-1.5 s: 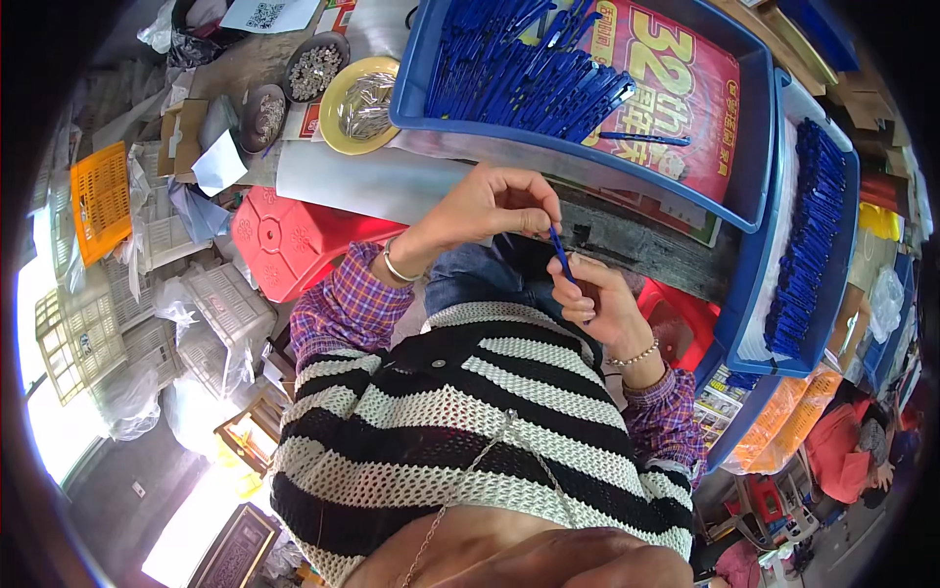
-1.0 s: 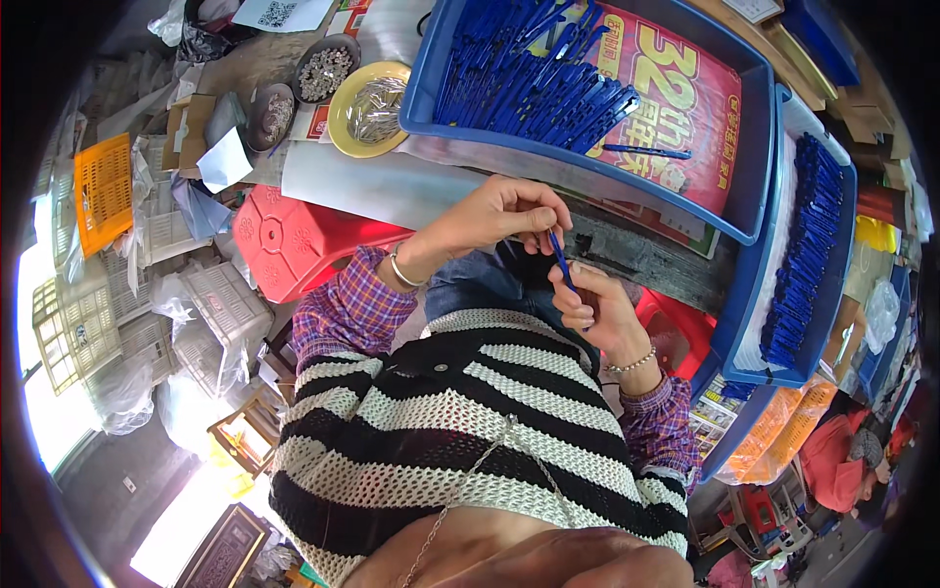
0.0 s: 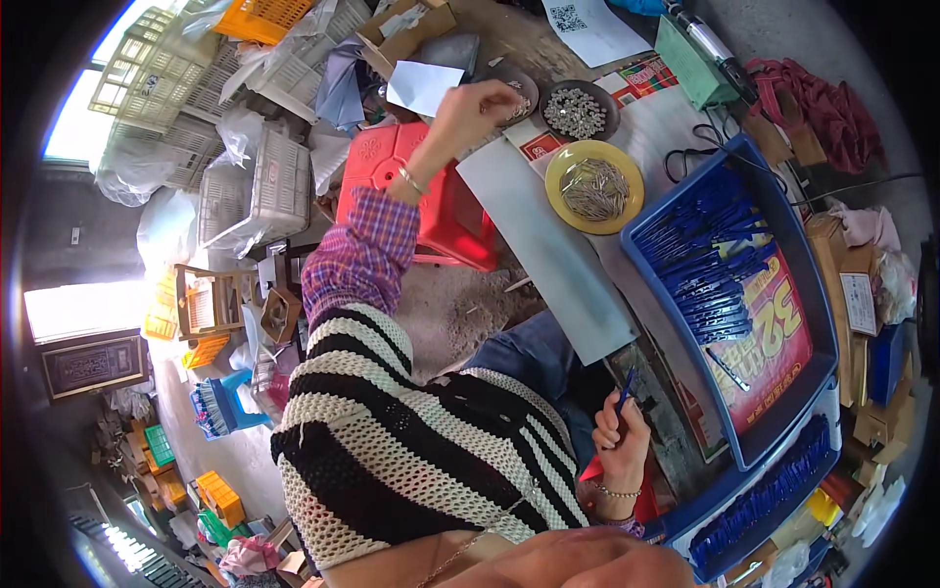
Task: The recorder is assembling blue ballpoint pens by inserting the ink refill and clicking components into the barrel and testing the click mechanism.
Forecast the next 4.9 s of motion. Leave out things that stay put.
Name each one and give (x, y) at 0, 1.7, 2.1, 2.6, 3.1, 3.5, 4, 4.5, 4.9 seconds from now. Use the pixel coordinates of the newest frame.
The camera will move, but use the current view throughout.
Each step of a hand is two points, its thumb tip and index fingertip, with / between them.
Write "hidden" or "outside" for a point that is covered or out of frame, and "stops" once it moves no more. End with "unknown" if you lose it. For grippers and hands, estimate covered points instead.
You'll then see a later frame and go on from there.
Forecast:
blue pen barrel: hidden (600, 390) (607, 394) (601, 391) (613, 398) (624, 410) (620, 403) (624, 404) (639, 405)
left hand: (512, 115)/(519, 103) (486, 86)/(477, 86) (506, 91)/(504, 87) (559, 134)/(565, 130) (621, 306)/(630, 307) (630, 374)/(641, 386) (618, 384)/(628, 391) (621, 385)/(631, 394) (632, 389)/(647, 397)

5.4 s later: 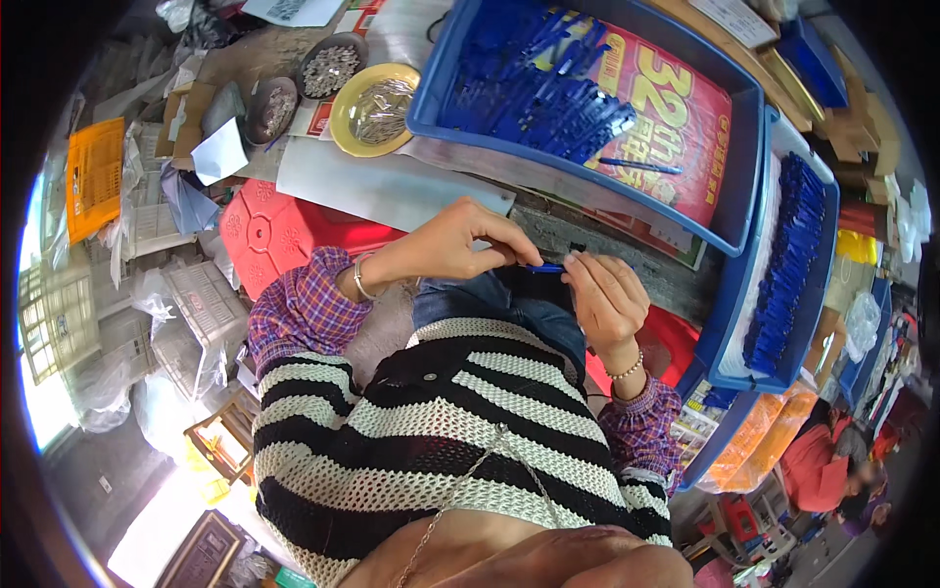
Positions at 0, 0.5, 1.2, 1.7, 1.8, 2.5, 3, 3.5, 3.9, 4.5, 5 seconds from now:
blue pen barrel: (551, 269) (482, 253) (359, 185) (364, 183) (366, 182) (364, 181) (388, 167) (528, 213) (571, 236) (548, 225) (556, 227)
small silver end cap: hidden hidden hidden hidden hidden (363, 71) (386, 76) (543, 214) (581, 235) hidden hidden
left hand: (509, 265)/(535, 262) (467, 264)/(473, 253) (352, 185)/(359, 180) (357, 179)/(364, 177) (357, 180)/(364, 177) (356, 179)/(363, 175) (382, 170)/(386, 161) (512, 216)/(516, 207) (558, 241)/(569, 231) (534, 226)/(550, 220) (539, 230)/(554, 222)
right hand: (573, 271)/(574, 261) (496, 261)/(494, 245) (392, 57)/(370, 58) (387, 56)/(379, 62) (387, 56)/(383, 62) (367, 63)/(367, 66) (402, 70)/(394, 62) (552, 232)/(552, 218) (580, 249)/(583, 228) (556, 235)/(559, 212) (565, 239)/(568, 217)

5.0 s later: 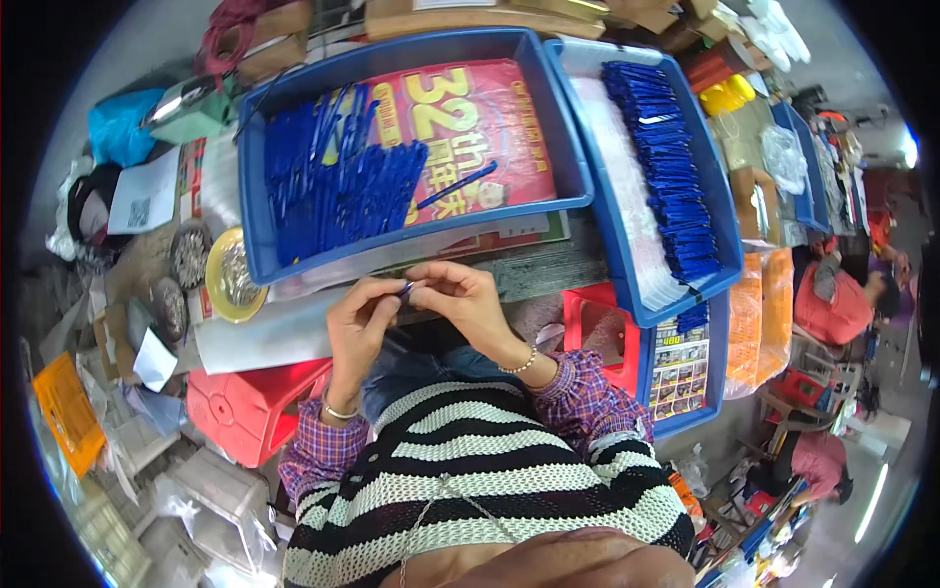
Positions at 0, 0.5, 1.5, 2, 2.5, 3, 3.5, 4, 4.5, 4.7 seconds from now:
blue pen barrel: (404, 291) (404, 294) (419, 290) stops
left hand: (394, 302)/(399, 288) (396, 301)/(398, 288) (405, 301)/(412, 286) (406, 300)/(414, 284) (413, 302)/(420, 288) stops
right hand: (417, 296)/(410, 276) (417, 295)/(411, 283) (431, 290)/(426, 273) (432, 292)/(427, 273) (433, 295)/(431, 280) (434, 295)/(434, 284) (432, 290)/(428, 282) (441, 284)/(434, 276) (444, 282)/(435, 287) (438, 286)/(428, 289)

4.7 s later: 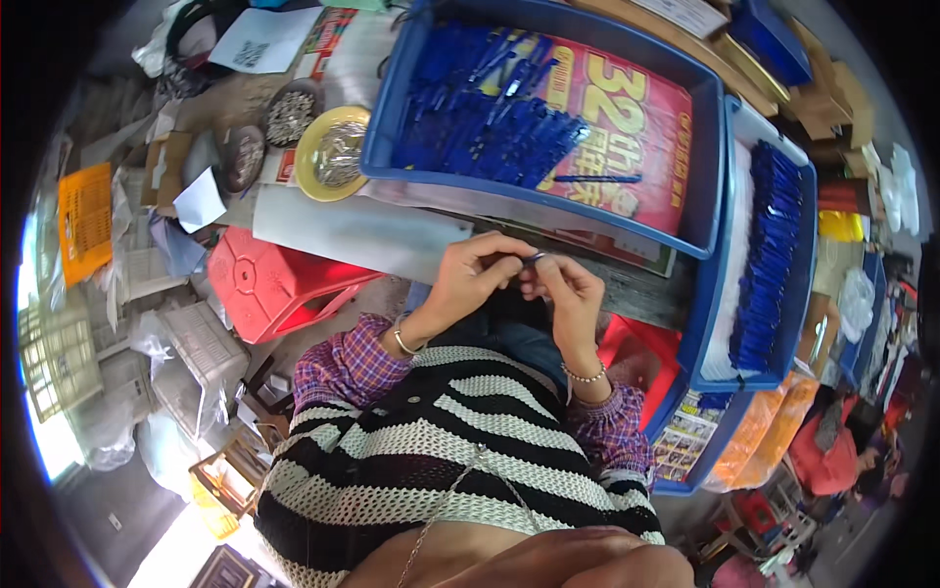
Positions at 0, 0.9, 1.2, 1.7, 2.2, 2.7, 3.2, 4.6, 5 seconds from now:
blue pen barrel: (532, 260) (536, 260) (537, 261) (538, 260) (539, 263) (537, 261) (418, 236) (520, 267) (531, 272)
left hand: (517, 265)/(529, 256) (522, 263)/(533, 255) (522, 263)/(534, 256) (524, 263)/(537, 255) (526, 263)/(537, 257) (524, 264)/(535, 254) (410, 238)/(414, 232) (509, 267)/(516, 265) (525, 279)/(526, 276)
right hand: (545, 262)/(533, 260) (549, 263)/(539, 260) (542, 267)/(534, 261) (539, 269)/(537, 257) (572, 253)/(570, 241) (578, 257)/(575, 253) (625, 247)/(616, 284) (520, 275)/(525, 269) (536, 280)/(539, 280)

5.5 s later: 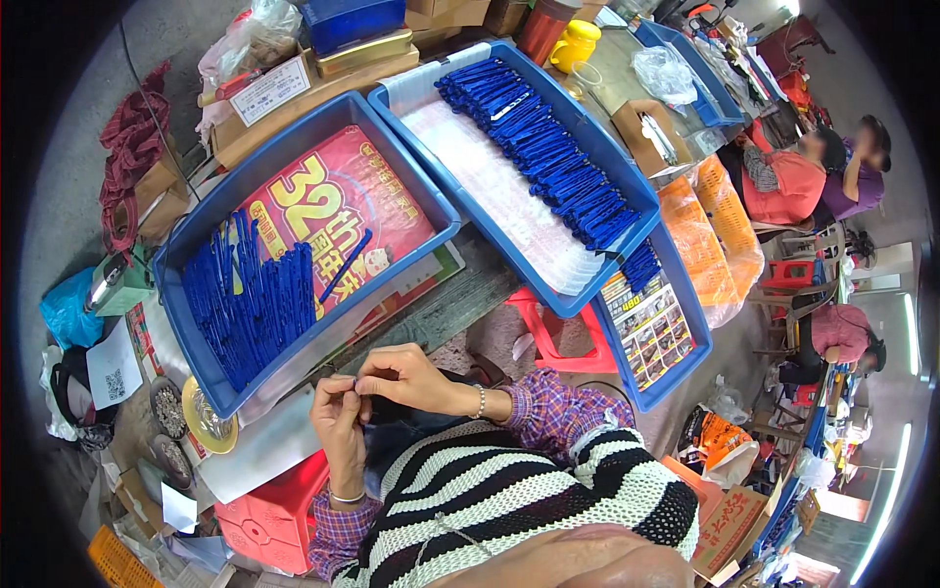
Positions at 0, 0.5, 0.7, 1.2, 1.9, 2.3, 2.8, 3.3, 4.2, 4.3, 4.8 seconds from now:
blue pen barrel: (357, 384) (355, 383) (355, 383) (359, 380) (555, 334) (645, 302) (649, 285) hidden hidden hidden hidden
left hand: (352, 390)/(350, 389) (351, 389)/(350, 385) (352, 389)/(349, 385) (357, 389)/(351, 381) (397, 396)/(397, 384) (404, 395)/(406, 385) (407, 394)/(407, 384) (410, 389)/(413, 379) (270, 534)/(380, 527) (259, 570)/outside outside/(368, 586)
right hand: (361, 386)/(368, 380) (363, 385)/(364, 379) (364, 384)/(364, 379) (369, 385)/(365, 375) (550, 338)/(540, 343) (648, 301)/(643, 296) (652, 280)/(657, 279) (638, 278)/(656, 273) (671, 252)/(672, 241) (657, 250)/(656, 239) (647, 255)/(643, 243)

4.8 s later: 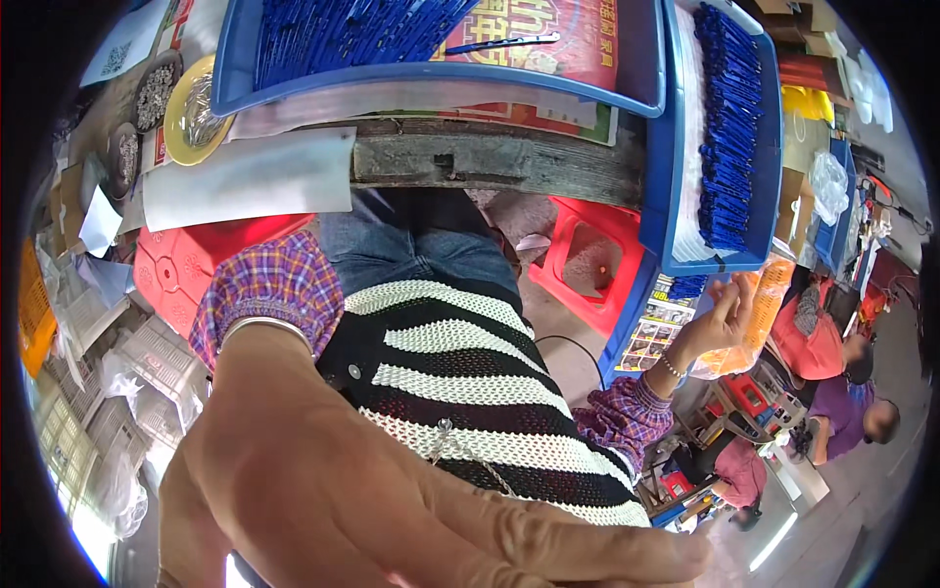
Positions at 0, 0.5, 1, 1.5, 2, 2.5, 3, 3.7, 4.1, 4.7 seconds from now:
blue pen barrel: (501, 43) (501, 43) (497, 45) (484, 53) outside (443, 164) (427, 182) (437, 182) stops
right hand: (737, 286)/(742, 275) (669, 230)/(673, 210) (536, 48)/(534, 29) (507, 49)/(502, 35) (535, 18)/(545, 3) (442, 180)/(434, 160) (424, 204)/(414, 186) (429, 195)/(420, 188) (442, 191)/(434, 177) (441, 192)/(430, 181)

